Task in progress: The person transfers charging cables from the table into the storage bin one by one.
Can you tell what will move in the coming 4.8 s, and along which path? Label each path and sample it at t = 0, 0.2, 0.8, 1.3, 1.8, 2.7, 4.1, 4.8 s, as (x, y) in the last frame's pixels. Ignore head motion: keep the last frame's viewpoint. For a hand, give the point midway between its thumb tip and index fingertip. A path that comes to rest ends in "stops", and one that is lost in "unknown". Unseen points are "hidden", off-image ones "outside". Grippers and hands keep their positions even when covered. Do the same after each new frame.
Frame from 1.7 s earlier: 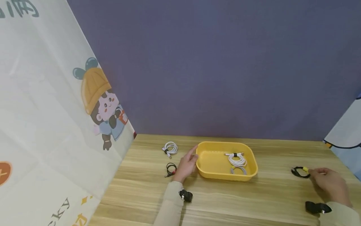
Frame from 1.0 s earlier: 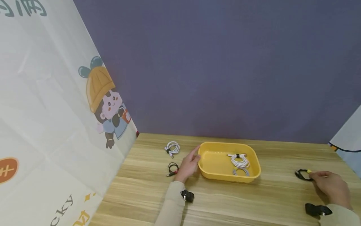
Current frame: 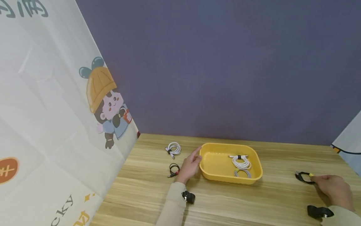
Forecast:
black cable with yellow tie: (305, 178) (305, 177) (305, 174) (303, 172) (300, 169) (289, 162) (280, 158) (275, 158)
right hand: (324, 186) (322, 184) (319, 177) (319, 172) (316, 167) (300, 163) (291, 159) (286, 158)

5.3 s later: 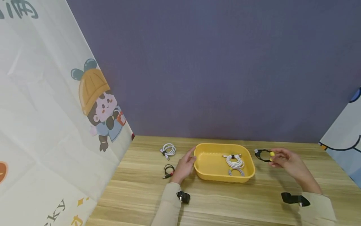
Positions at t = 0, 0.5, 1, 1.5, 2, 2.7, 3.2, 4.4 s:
black cable with yellow tie: (265, 155) (260, 155) (256, 155) (252, 156) (249, 156) (244, 157) (241, 158) (230, 166)
right hand: (274, 155) (270, 154) (265, 154) (261, 155) (258, 155) (253, 155) (249, 156) (238, 165)

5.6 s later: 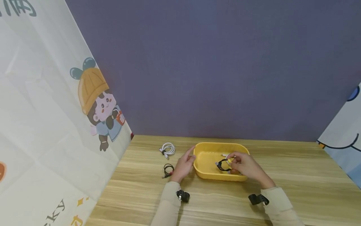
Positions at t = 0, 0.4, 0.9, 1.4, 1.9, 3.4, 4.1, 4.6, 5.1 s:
black cable with yellow tie: (225, 165) (221, 166) (220, 169) stops
right hand: (230, 163) (227, 164) (226, 167) (226, 167) (226, 167) (226, 171) (225, 172) (226, 167) (237, 157)

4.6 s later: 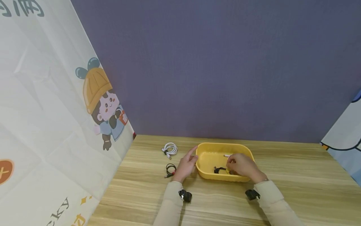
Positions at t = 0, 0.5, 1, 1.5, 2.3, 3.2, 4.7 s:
left hand: (199, 151) (199, 151) (199, 152) (199, 152) (199, 151) (200, 151) (171, 163)
right hand: (229, 167) (239, 157) (254, 153) (254, 156) stops

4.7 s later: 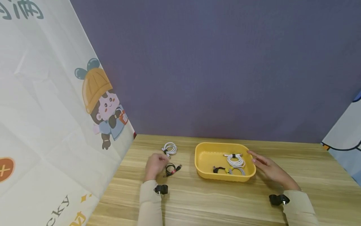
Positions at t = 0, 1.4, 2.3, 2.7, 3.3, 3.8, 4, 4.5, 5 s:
black cable with red tie: (171, 169) (172, 170) (170, 170) (171, 168) (175, 162) (176, 160) (176, 159) (179, 156) (182, 154)
left hand: (169, 162) (169, 170) (169, 169) (171, 165) (173, 159) (175, 157) (175, 156) (177, 153) (181, 151)

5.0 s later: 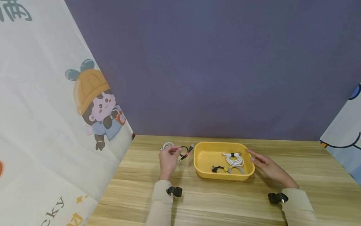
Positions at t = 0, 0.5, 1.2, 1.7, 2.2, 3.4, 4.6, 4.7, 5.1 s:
black cable with red tie: (184, 152) (187, 151) (189, 157) (191, 157) (195, 159) (204, 162) (204, 167) stops
left hand: (182, 149) (185, 148) (187, 154) (189, 155) (193, 156) (203, 159) (200, 165) stops
right hand: (251, 155) (251, 155) (246, 163) (245, 164) unknown

